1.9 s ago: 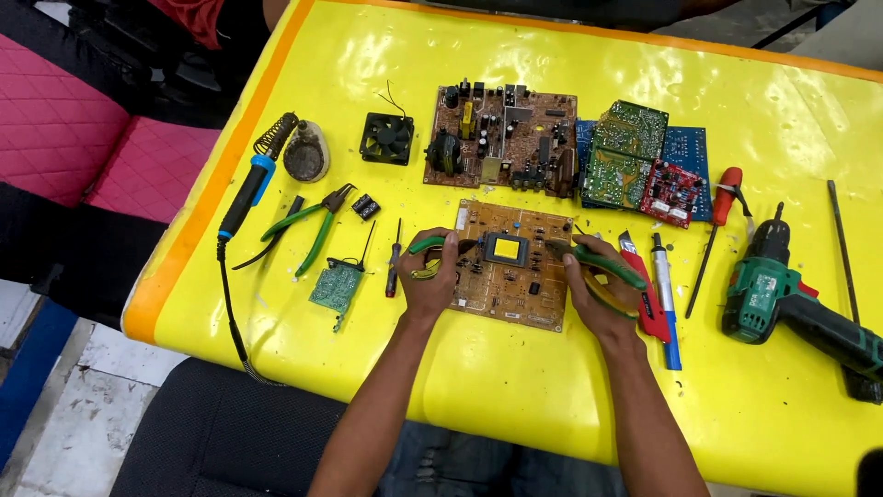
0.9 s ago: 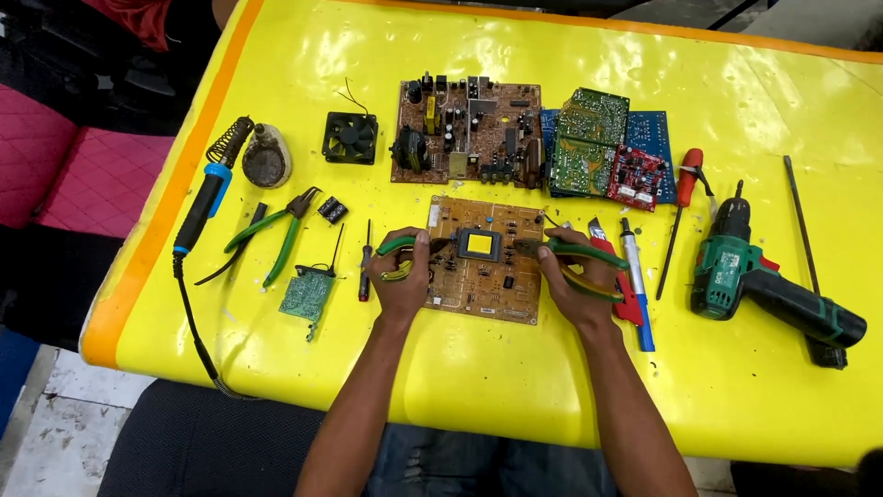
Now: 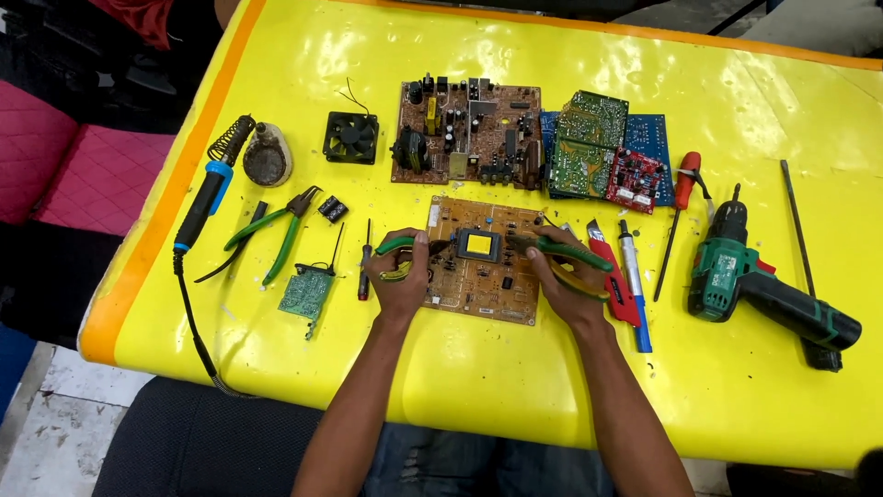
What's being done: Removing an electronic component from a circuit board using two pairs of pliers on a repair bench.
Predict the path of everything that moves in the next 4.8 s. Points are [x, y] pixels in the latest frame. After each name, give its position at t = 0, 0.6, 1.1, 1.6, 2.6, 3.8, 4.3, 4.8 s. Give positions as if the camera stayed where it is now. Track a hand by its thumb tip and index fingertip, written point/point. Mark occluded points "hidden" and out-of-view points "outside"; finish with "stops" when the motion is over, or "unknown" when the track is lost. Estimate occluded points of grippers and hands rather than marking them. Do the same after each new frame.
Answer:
large green and yellow combination pliers: [561, 258] [583, 254] [575, 255] [575, 263] [568, 261] [569, 260] [577, 258] [579, 265]
right hand: [532, 247]/[535, 227] [557, 242]/[562, 225] [548, 241]/[554, 226] [546, 252]/[549, 236] [539, 250]/[543, 233] [542, 249]/[546, 230] [550, 243]/[554, 226] [547, 254]/[554, 239]

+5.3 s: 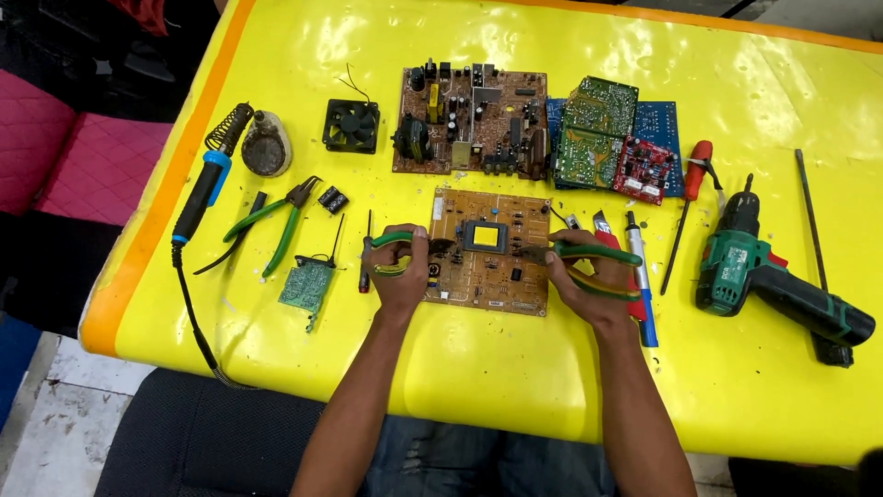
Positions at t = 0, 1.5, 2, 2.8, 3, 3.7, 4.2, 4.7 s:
small green and yellow cutting pliers: [410, 250] [435, 275] [435, 275] [438, 278] [436, 278] stops
large green and yellow combination pliers: [582, 264] [538, 278] [543, 278] [539, 281] [541, 279] [533, 275] [537, 274] [542, 275]
left hand: [419, 228]/[425, 232] [455, 256]/[456, 262] [457, 258]/[458, 262] [459, 260]/[463, 264] [459, 259]/[463, 262] [452, 263]/[455, 269] stops
right hand: [547, 253]/[550, 237] [511, 267]/[506, 250] [512, 270]/[506, 253] [509, 275]/[506, 255] [508, 276]/[506, 256] [506, 266]/[504, 247] stops

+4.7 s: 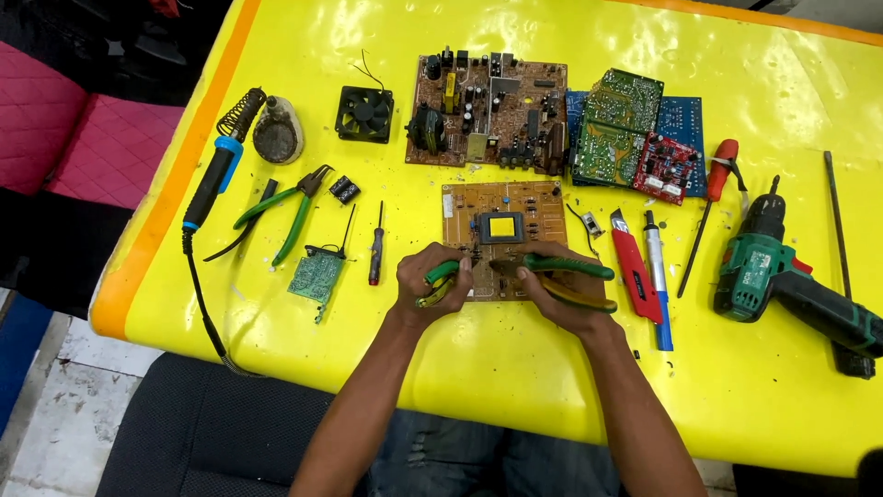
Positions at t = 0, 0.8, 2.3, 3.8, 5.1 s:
small green and yellow cutting pliers: [444, 277] [439, 277] [431, 262] [425, 243] [427, 246]
large green and yellow combination pliers: [557, 275] [597, 273] [607, 254] [601, 251] [601, 258]
left hand: [465, 258]/[468, 262] [462, 257]/[467, 265] [447, 239]/[452, 243] [443, 224]/[445, 221] [440, 225]/[445, 223]
right hand: [524, 266]/[521, 249] [557, 270]/[556, 250] [581, 238]/[586, 221] [576, 235]/[582, 217] [569, 245]/[576, 229]

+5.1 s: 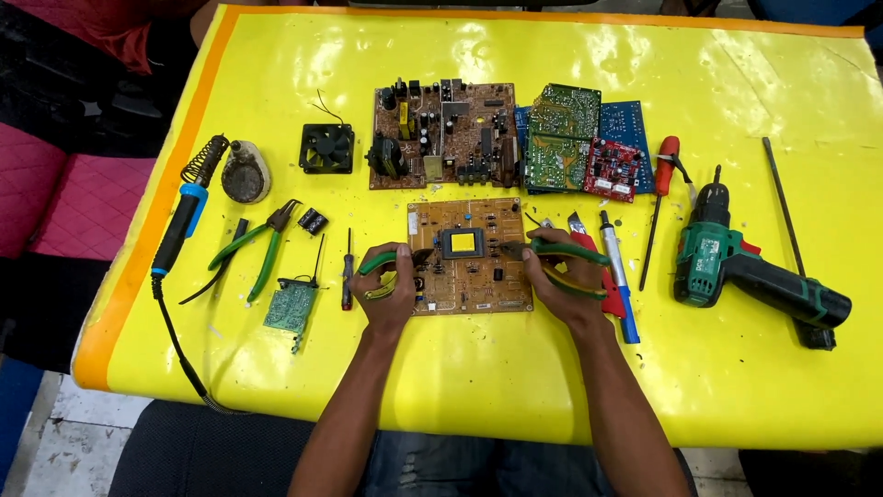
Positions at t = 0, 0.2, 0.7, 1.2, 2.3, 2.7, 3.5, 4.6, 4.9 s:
small green and yellow cutting pliers: [390, 268] [388, 266] [390, 269] [389, 269] [381, 253] [387, 231] [393, 241] [395, 248] [395, 250]
large green and yellow combination pliers: [556, 261] [559, 261] [564, 259] [558, 257] [542, 232] [542, 230] [541, 239] stops
left hand: [401, 246]/[405, 243] [400, 246]/[404, 244] [400, 245]/[404, 248] [400, 245]/[403, 249] [394, 238]/[399, 237] [402, 216]/[403, 218] [410, 226]/[414, 226] stops
right hand: [526, 251]/[530, 236] [528, 252]/[531, 238] [536, 248]/[538, 234] [529, 246]/[534, 228] [511, 230]/[512, 226] [511, 224]/[508, 215] [507, 231]/[513, 216] stops

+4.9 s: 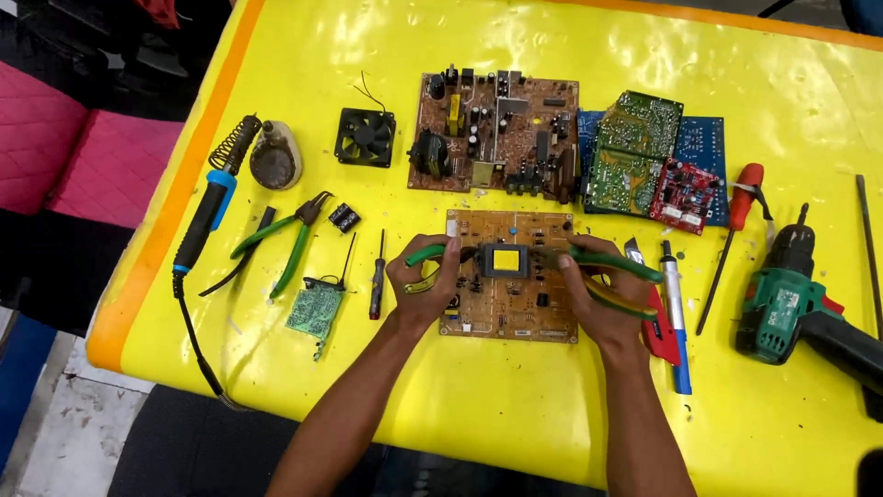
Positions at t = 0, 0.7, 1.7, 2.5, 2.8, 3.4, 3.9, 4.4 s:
large green and yellow combination pliers: [600, 272] [605, 275] [580, 262] [615, 272] [615, 271] [632, 277] stops
right hand: [567, 255]/[573, 239] [570, 257]/[576, 239] [552, 243]/[558, 224] [578, 253]/[581, 237] [585, 254]/[589, 239] [591, 263]/[593, 248] stops

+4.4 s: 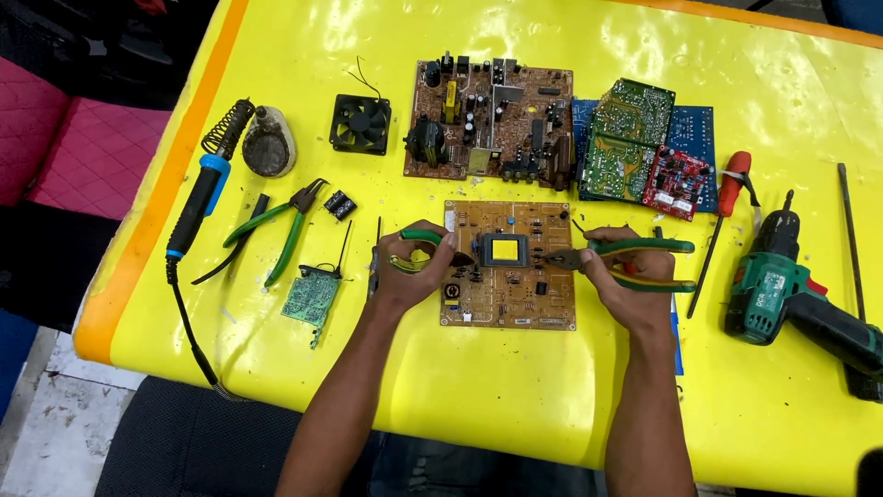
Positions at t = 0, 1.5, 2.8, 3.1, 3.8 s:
small green and yellow cutting pliers: [429, 251] [426, 250] [426, 251] [440, 276] [455, 278]
large green and yellow combination pliers: [621, 261] [617, 258] [612, 264] [592, 273] [599, 270]
left hand: [453, 235]/[455, 243] [448, 234]/[451, 242] [450, 231]/[453, 240] [468, 259]/[469, 268] [481, 264]/[484, 266]
right hand: [587, 249]/[589, 234] [586, 242]/[593, 226] [577, 249]/[581, 234] [552, 265]/[555, 247] [559, 262]/[560, 245]

